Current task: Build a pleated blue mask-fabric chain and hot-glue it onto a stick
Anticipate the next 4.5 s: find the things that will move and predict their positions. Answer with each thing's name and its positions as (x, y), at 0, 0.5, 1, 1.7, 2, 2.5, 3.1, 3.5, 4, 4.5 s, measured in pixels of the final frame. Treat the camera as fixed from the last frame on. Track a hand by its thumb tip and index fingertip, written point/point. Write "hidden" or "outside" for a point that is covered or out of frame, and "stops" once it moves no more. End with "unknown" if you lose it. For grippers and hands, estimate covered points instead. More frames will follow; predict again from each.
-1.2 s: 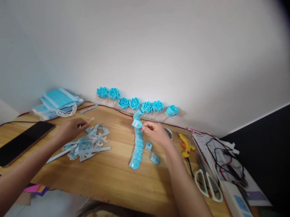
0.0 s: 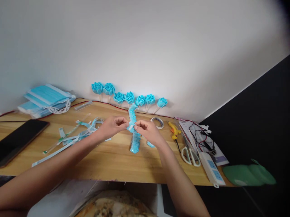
folded blue mask-fabric petal: (131, 127) (135, 124) (142, 115) (142, 117) stops
left hand: (131, 125)/(127, 128) (135, 118)/(133, 121) (140, 117)/(140, 118) (139, 118)/(140, 119) (139, 118)/(140, 120) (141, 114)/(139, 116) (140, 119)/(137, 121) (140, 117)/(137, 119) (139, 115)/(137, 118) (138, 119)/(138, 120)
right hand: (134, 127)/(134, 130) (138, 122)/(137, 125) (145, 118)/(143, 119) (143, 119)/(141, 121) (143, 119)/(141, 121) (145, 117)/(144, 119) (142, 120)/(143, 123) (143, 119)/(141, 121) (144, 119)/(143, 121) (142, 120)/(140, 122)

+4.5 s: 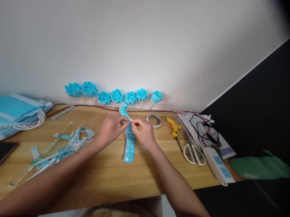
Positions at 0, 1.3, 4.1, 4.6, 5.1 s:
folded blue mask-fabric petal: (130, 121) (130, 121) hidden outside (232, 135)
left hand: (128, 122)/(128, 123) (126, 123)/(127, 125) outside (133, 174)/(125, 181) (124, 158)/(129, 160)

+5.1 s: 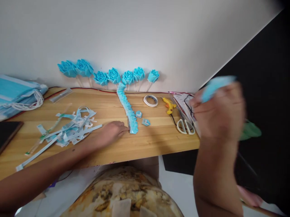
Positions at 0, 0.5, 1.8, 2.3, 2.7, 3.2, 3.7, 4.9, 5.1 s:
folded blue mask-fabric petal: (217, 86) (139, 140) (135, 137) (134, 139) (134, 136) stops
left hand: (126, 130)/(130, 133) (125, 129)/(131, 129) (124, 126)/(131, 126) (126, 129)/(130, 131) (126, 129)/(130, 131) (126, 129)/(130, 131) (125, 129)/(131, 131) (127, 131)/(130, 134) (126, 132)/(130, 134)
right hand: (212, 90)/(212, 88) (142, 136)/(141, 138) (138, 134)/(138, 134) (139, 135)/(137, 136) (137, 133)/(138, 133) (137, 131)/(136, 133) (137, 131)/(136, 133) (149, 129)/(141, 128) (148, 130)/(141, 129)

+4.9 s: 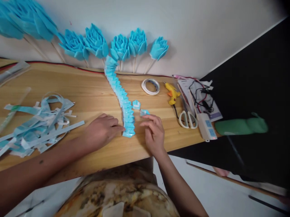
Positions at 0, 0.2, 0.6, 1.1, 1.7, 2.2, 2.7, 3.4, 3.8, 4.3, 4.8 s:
right hand: (148, 126)/(139, 126) (148, 127)/(139, 127) (182, 110)/(178, 101) (179, 101)/(173, 100) (178, 104)/(172, 100) (177, 106)/(173, 99) (175, 108)/(170, 100) (173, 108)/(168, 100) stops

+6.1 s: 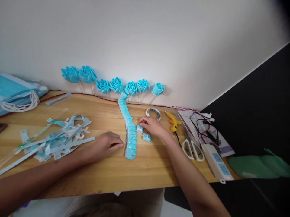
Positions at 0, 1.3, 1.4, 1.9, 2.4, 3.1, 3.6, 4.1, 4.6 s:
folded blue mask-fabric petal: (140, 128) (132, 123) (130, 124) (130, 125) (130, 125) (128, 131) (128, 126) stops
left hand: (124, 143)/(120, 150) (129, 125)/(130, 125) (128, 126)/(127, 130) (127, 125)/(123, 129) (126, 125)/(124, 129) (128, 127)/(126, 131) (125, 121)/(124, 124) (127, 127)/(126, 128) (127, 128)/(127, 127)
right hand: (140, 124)/(139, 124) (137, 122)/(137, 118) (136, 122)/(135, 118) (132, 126)/(134, 131) (133, 125)/(131, 126) (129, 131)/(132, 134) (130, 127)/(132, 132) stops

